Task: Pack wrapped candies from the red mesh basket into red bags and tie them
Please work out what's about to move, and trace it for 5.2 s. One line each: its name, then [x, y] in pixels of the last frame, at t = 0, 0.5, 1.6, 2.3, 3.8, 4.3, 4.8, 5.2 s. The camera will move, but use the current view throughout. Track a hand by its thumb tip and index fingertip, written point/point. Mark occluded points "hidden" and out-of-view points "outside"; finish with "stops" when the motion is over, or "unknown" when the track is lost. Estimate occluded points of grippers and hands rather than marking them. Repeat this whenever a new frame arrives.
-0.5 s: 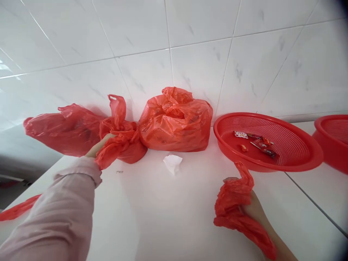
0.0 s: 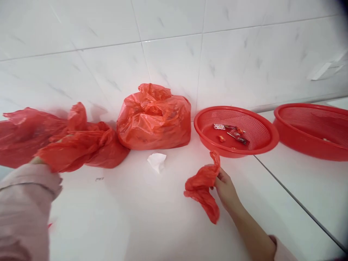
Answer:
small red plastic bag: [203, 187] [191, 187] [226, 197] [220, 211] hidden hidden [222, 220] [205, 209]
bunch of red candy packets: [235, 134] [235, 134] [235, 134] [235, 134] [237, 137] [235, 131] [228, 198] [216, 191]
right hand: [208, 174]/[207, 173] [209, 179]/[208, 171] [282, 187]/[297, 164] [243, 212]/[242, 204] [230, 136]/[231, 127] [234, 135]/[231, 133] [222, 180]/[214, 178] [212, 178]/[209, 180]

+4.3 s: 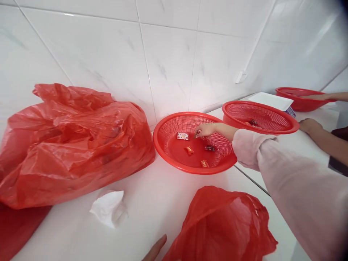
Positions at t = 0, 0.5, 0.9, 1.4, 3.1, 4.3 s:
small red plastic bag: hidden outside outside outside [187, 248] outside
bunch of red candy packets: [198, 133] [223, 260] [200, 235] [198, 234] [193, 225] [193, 225]
dark wrapped candy: [210, 148] [210, 148] [210, 148] [210, 148] hidden [197, 199]
right hand: [198, 138]/[195, 136] [205, 222]/[193, 221] [190, 211]/[187, 212] [186, 227]/[193, 223] [192, 156]/[186, 153] [201, 216]/[183, 210]

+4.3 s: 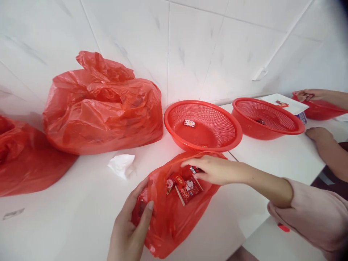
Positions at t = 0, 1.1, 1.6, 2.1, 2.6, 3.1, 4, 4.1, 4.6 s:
small red plastic bag: [177, 204] hidden hidden [180, 195] [182, 201] [194, 232] [154, 239] [152, 236] [162, 214]
white and red candy packet: [189, 123] [186, 123] [171, 180] [171, 180] [171, 180] hidden hidden hidden hidden
small red-orange wrapped candy: [206, 146] [206, 146] [204, 151] [200, 162] hidden hidden hidden hidden hidden
right hand: [196, 179]/[182, 173] [187, 122]/[184, 126] [202, 148]/[199, 142] [200, 163]/[190, 165] [229, 171]/[227, 159] [274, 119]/[275, 129] [170, 168]/[160, 159] [176, 162]/[176, 160] [165, 157]/[149, 160]

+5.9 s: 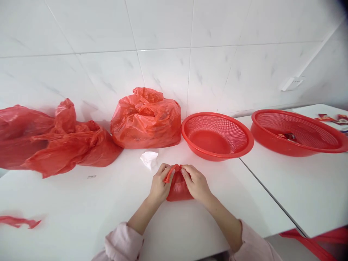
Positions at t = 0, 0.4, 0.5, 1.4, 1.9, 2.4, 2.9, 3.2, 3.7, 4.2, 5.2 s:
small red plastic bag: [178, 186] [180, 189] [180, 190] [182, 195] [183, 195] [183, 194] [186, 199] [180, 196] [172, 192] [174, 200] [168, 200]
left hand: [173, 170]/[179, 170] [173, 175]/[179, 174] [173, 178]/[180, 178] [168, 184]/[169, 196] [174, 176]/[179, 177] [170, 180]/[176, 183] [174, 183]/[177, 187] [152, 180]/[165, 186] [152, 168]/[156, 186] [166, 174]/[166, 190] [163, 186]/[161, 181]
right hand: [182, 170]/[178, 169] [185, 168]/[181, 170] [188, 168]/[184, 170] [193, 176]/[189, 164] [183, 174]/[183, 162] [187, 177]/[189, 159] [185, 176]/[182, 167] [208, 159]/[208, 174] [185, 161]/[185, 172] [165, 171]/[167, 170] [169, 196]/[169, 187]

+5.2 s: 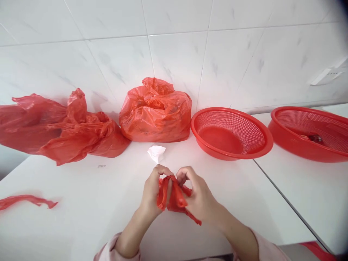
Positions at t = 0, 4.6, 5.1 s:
small red plastic bag: [71, 143] [71, 143] [63, 150]
red mesh basket: [311, 134] [256, 148] [235, 140]
left hand: [171, 182]/[170, 177] [159, 145]/[160, 143] [72, 128]/[62, 124]
right hand: [177, 193]/[178, 184] [271, 179]/[277, 169] unknown

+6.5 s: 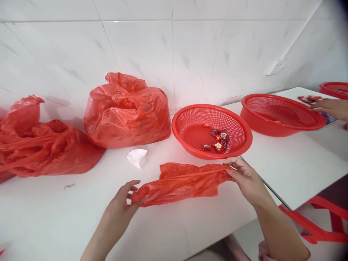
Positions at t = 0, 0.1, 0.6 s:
small red plastic bag: [182, 183] [182, 187] [190, 197]
left hand: [142, 197]/[141, 183] [154, 201]/[152, 180] [158, 184]/[158, 184]
right hand: [224, 167]/[223, 165] [220, 168]/[219, 164] [224, 176]/[222, 172]

